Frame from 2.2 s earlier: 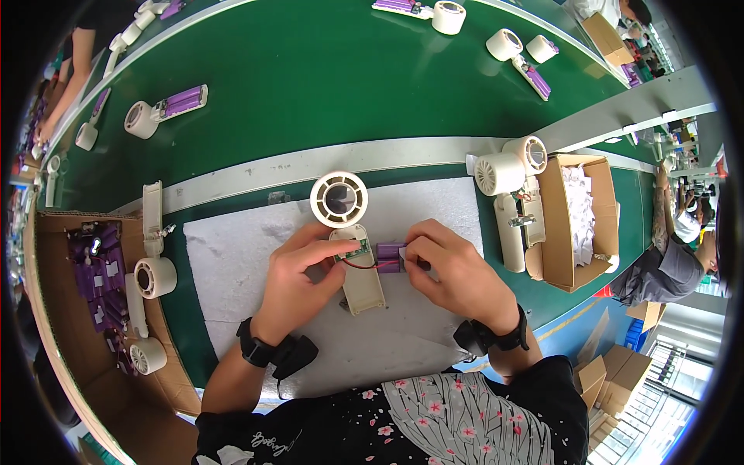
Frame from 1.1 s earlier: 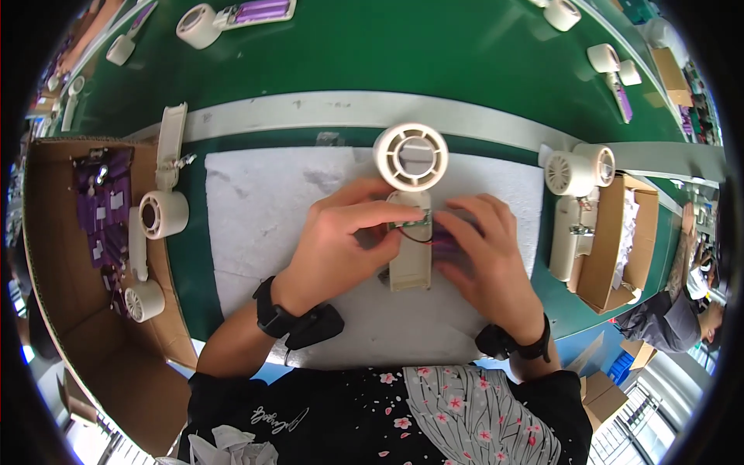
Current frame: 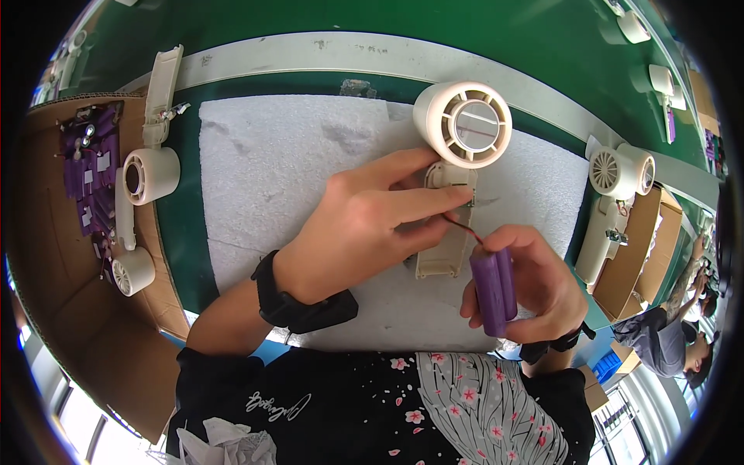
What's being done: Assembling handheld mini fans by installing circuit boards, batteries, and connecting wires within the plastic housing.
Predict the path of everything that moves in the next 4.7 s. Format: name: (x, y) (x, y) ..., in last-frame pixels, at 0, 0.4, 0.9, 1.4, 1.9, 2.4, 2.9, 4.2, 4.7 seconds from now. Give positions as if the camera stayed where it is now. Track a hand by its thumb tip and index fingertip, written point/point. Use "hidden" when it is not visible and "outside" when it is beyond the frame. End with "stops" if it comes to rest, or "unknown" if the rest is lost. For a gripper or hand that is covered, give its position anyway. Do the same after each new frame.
cream mini fan with open handle: (456, 170) (453, 169) (449, 168) (448, 168) (447, 167) (446, 169) (444, 170) (382, 327) (572, 118)
purple battery pack: (494, 288) (480, 284) (442, 261) (441, 255) (443, 249) (439, 246) (438, 244) (354, 406) (510, 215)
left hand: (434, 223)/(459, 195) (434, 221)/(473, 190) (433, 220)/(463, 194) (427, 217)/(463, 193) (434, 213)/(463, 192) (438, 224)/(464, 190) (436, 235)/(465, 187) (439, 227)/(474, 180) (455, 179)/(468, 115)
right hand: (500, 351)/(477, 238) (480, 323)/(481, 235) (445, 290)/(456, 227) (451, 287)/(455, 231) (454, 287)/(452, 239) (452, 284)/(452, 236) (454, 283)/(457, 245) (445, 267)/(453, 212) (520, 144)/(554, 106)

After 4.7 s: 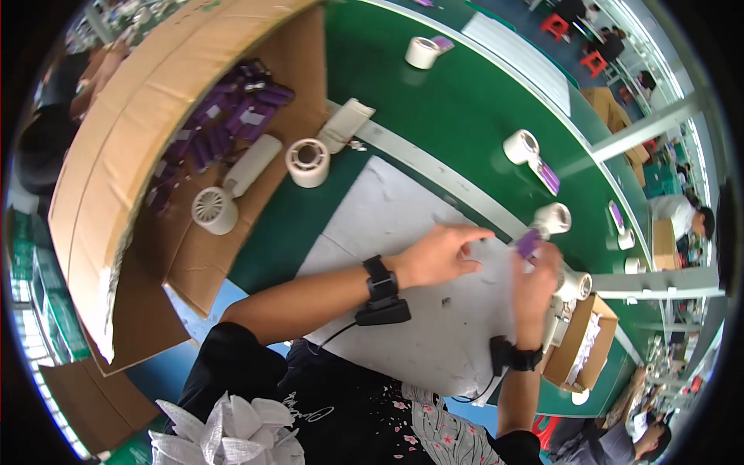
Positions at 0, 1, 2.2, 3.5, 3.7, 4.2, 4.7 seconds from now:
cream mini fan with open handle: (544, 226) (618, 249) stops
purple battery pack: (528, 243) (609, 252) stops
purple battery pack: hidden hidden (459, 272) (505, 291) (510, 298) (504, 299) (496, 322)
cream mini fan with open handle: (327, 143) (327, 143) (327, 143) (347, 137) (450, 251) (492, 281) (495, 285)
small green circuit board: (357, 146) (357, 146) (357, 146) hidden hidden (472, 283) (472, 294)
left hand: (476, 269)/(493, 236) (184, 172)/(164, 157) (440, 272)/(445, 264) (325, 173)/(334, 130) (408, 231)/(452, 212) (476, 279)/(489, 262) (469, 305)/(483, 288)
right hand: (509, 263)/(533, 243) (490, 274)/(493, 272) (482, 284)/(509, 264) (487, 283)/(497, 277) (501, 286)/(504, 276) (486, 292)/(505, 285) (484, 306)/(497, 297)

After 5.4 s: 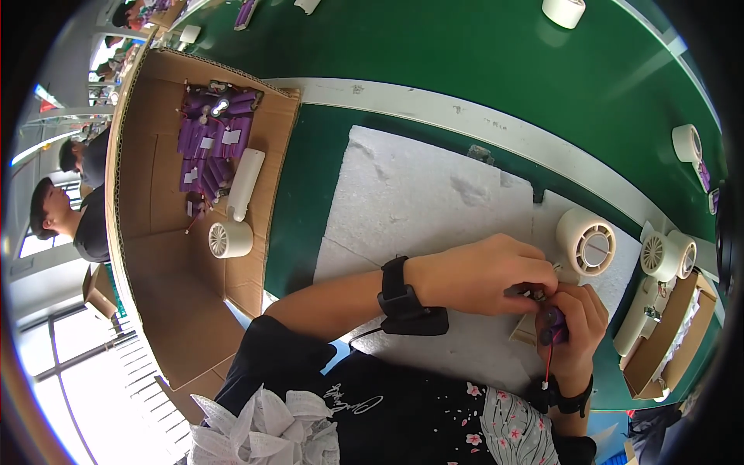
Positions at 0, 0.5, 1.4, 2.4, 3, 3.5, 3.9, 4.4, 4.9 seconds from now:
purple battery pack: (553, 325) (557, 328) (550, 326) (568, 335) (567, 332) (573, 325) (571, 325) (569, 331) (566, 331)
small green circuit board: (530, 292) (534, 293) (541, 291) (544, 284) (542, 288) (541, 285) stops
left hand: (531, 312)/(546, 294) (523, 305)/(546, 298) (526, 301)/(542, 301) (519, 295)/(539, 297) (534, 313)/(540, 295) (532, 308)/(544, 293) (532, 305)/(545, 290) (531, 307)/(541, 289) (519, 297)/(552, 281)
right hand: (548, 308)/(556, 300) (546, 312)/(555, 306) (541, 312)/(551, 302) (544, 324)/(564, 333) (543, 314)/(551, 315) (549, 303)/(555, 303) (545, 306)/(550, 303) stops

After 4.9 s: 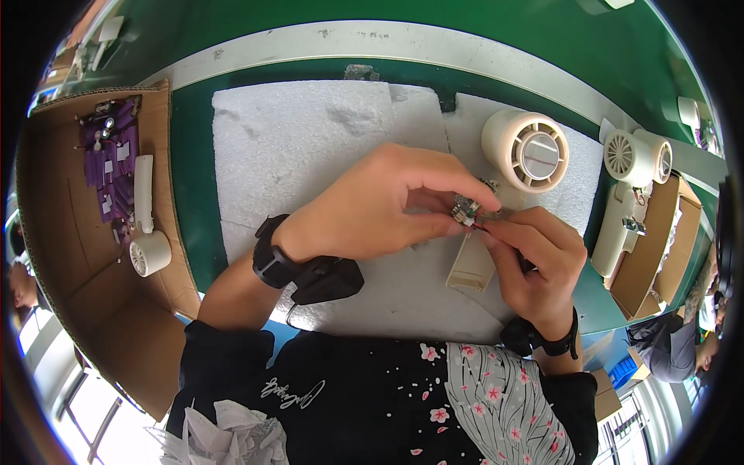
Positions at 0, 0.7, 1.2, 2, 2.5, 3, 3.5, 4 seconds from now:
small green circuit board: (465, 210) (472, 218) (473, 218) (489, 216) (495, 222) (497, 217) stops
left hand: (454, 232)/(492, 204) (463, 226)/(485, 205) (458, 228)/(487, 205) (457, 224)/(500, 203) (453, 226)/(492, 206) (453, 222)/(481, 208) (454, 220)/(485, 207) (457, 217)/(489, 208)
right hand: (488, 237)/(492, 227) (489, 234)/(496, 229) (491, 234)/(497, 232) (482, 227)/(513, 209) (482, 233)/(513, 215) (485, 233)/(509, 202) stops

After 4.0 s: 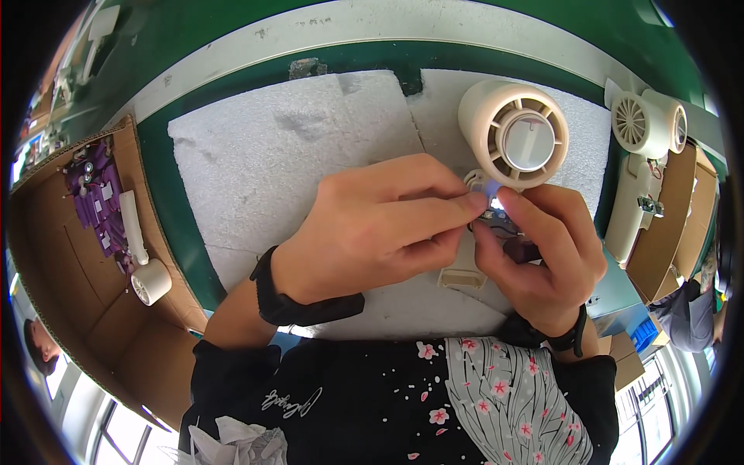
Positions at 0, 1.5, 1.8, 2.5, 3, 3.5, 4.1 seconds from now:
purple battery pack: (523, 249) (531, 259) (532, 259) (526, 260) (520, 191) (503, 200) (505, 198)
cream mini fan with open handle: (494, 186) (494, 188) (493, 189) (472, 165) (460, 135) (458, 146) (459, 137)
small green circuit board: (493, 209) (483, 207) (484, 206) (472, 198) (455, 165) (453, 173) (457, 156)
left hand: (443, 213)/(476, 202) (452, 211)/(493, 188) (452, 207)/(494, 188) (430, 207)/(487, 188) (421, 183)/(465, 158) (435, 187)/(467, 165) (445, 169)/(475, 148)
right hand: (491, 222)/(504, 190) (502, 225)/(505, 206) (499, 225)/(507, 203) (506, 269)/(502, 195) (555, 206)/(557, 179) (527, 217)/(529, 206) (535, 202)/(538, 193)

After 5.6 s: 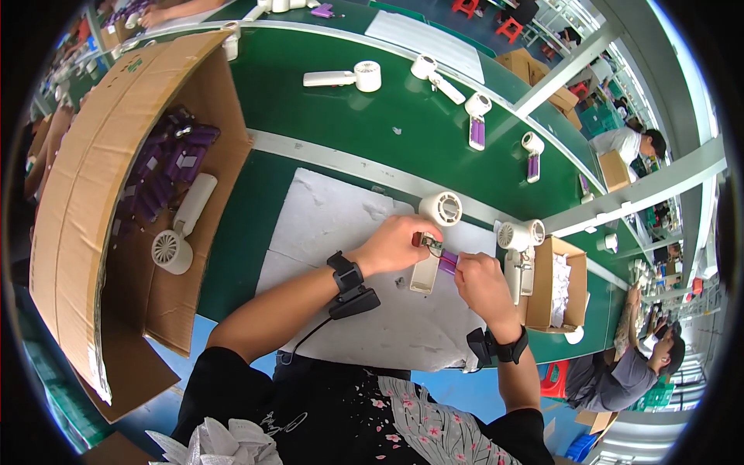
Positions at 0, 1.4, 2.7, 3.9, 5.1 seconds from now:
purple battery pack: (450, 263) (456, 259) hidden (451, 286) (428, 277)
cream mini fan with open handle: (434, 77) (434, 77) (315, 145) (250, 184) (250, 184)
left hand: (424, 250)/(438, 238) (421, 252)/(438, 243) (428, 264)/(436, 252) (413, 253)/(431, 243) (411, 263)/(430, 249)
right hand: (461, 272)/(463, 273) (528, 156)/(522, 149) (299, 187)/(310, 168) (449, 304)/(436, 262) (426, 311)/(428, 263)

